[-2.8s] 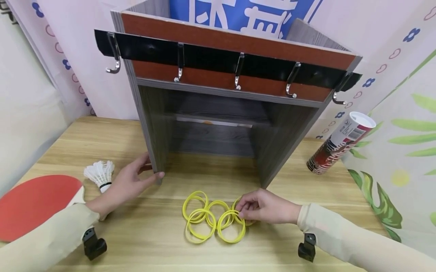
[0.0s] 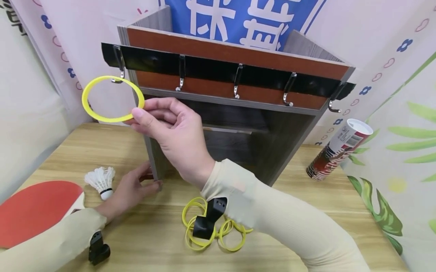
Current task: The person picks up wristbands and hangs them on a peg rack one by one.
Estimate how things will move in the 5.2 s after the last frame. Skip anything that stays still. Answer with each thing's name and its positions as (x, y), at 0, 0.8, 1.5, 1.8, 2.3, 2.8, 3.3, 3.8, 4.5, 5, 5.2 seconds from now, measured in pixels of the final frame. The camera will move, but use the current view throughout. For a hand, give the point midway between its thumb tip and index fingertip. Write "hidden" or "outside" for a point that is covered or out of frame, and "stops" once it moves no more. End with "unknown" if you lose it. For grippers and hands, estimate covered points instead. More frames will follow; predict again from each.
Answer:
yellow wristband: (232, 236) (232, 236) (232, 236) (232, 236) (232, 236) (233, 234) (236, 232) (232, 217) (198, 164) (172, 126) (171, 111)
right hand: (132, 111) (148, 126) (215, 196) (229, 209) (231, 219) (232, 221) (237, 221) (235, 207) (210, 157) (191, 126) (190, 117)

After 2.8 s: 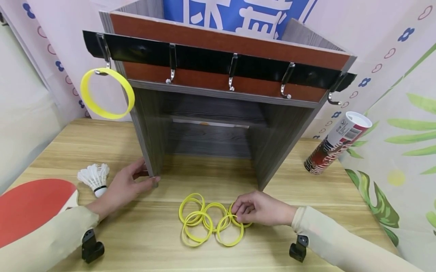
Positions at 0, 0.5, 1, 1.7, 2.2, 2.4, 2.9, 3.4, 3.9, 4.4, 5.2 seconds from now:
yellow wristband: (230, 230) (233, 229) (229, 214) (193, 161) (165, 121) (162, 106) (165, 101) (165, 102) (172, 100) stops
right hand: (229, 217) (234, 218) (232, 203) (205, 153) (184, 121) (182, 111) (181, 109) (178, 117) (177, 140) (188, 177) (193, 198)

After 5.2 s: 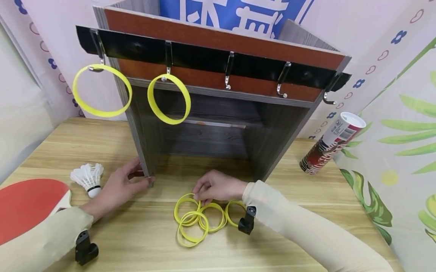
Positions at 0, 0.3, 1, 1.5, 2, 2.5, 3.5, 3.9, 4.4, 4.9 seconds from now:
yellow wristband: (187, 208) (187, 206) (183, 182) (204, 152) (222, 109) (222, 101) stops
yellow wristband: (193, 227) (193, 227) (193, 227) (193, 227) (193, 227) (193, 227) (193, 227) (193, 227) (192, 229) (184, 232)
right hand: (189, 198) (189, 195) (189, 173) (215, 143) (235, 110) (234, 109) (196, 166) (174, 215) (175, 222) (171, 223)

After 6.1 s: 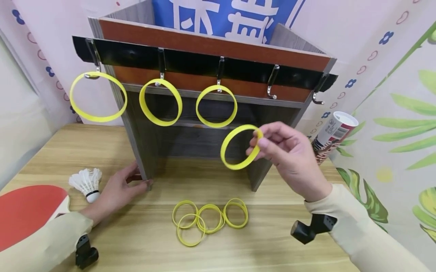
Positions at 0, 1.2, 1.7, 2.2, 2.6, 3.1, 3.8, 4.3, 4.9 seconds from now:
yellow wristband: (242, 147) (259, 111) (265, 110) stops
yellow wristband: (191, 230) (191, 230) (191, 230) (191, 230) (190, 230) (191, 230) (228, 205) (282, 163) (313, 114)
right hand: (250, 140) (260, 123) (209, 188) (193, 215) (194, 220) (195, 218) (233, 193) (290, 156) (323, 115)

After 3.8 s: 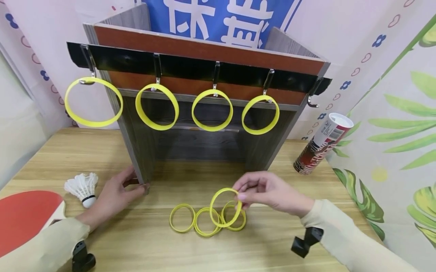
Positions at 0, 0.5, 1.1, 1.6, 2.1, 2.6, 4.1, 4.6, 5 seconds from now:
yellow wristband: (225, 208) (278, 166) (308, 117) (299, 119) (299, 118) (303, 119) stops
yellow wristband: (182, 218) (182, 218) (182, 218) (182, 218) (182, 218) (182, 218) (177, 217) (129, 205) (87, 158)
right hand: (230, 196) (286, 158) (318, 117) (307, 122) (300, 129) (268, 166) (175, 206) (140, 192) (113, 152)

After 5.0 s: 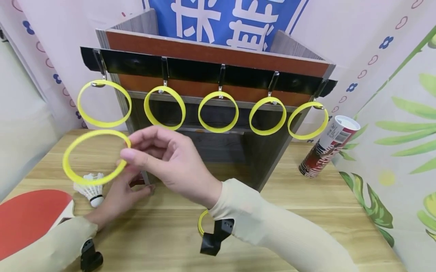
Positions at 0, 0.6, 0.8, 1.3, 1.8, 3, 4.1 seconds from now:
yellow wristband: (97, 157) (89, 105) (94, 101) (98, 105) stops
yellow wristband: (206, 223) (206, 223) (206, 223) (206, 223) (206, 223) (206, 223) (213, 217)
right hand: (121, 152) (113, 116) (116, 112) (118, 121) (128, 148) (209, 207) (206, 208)

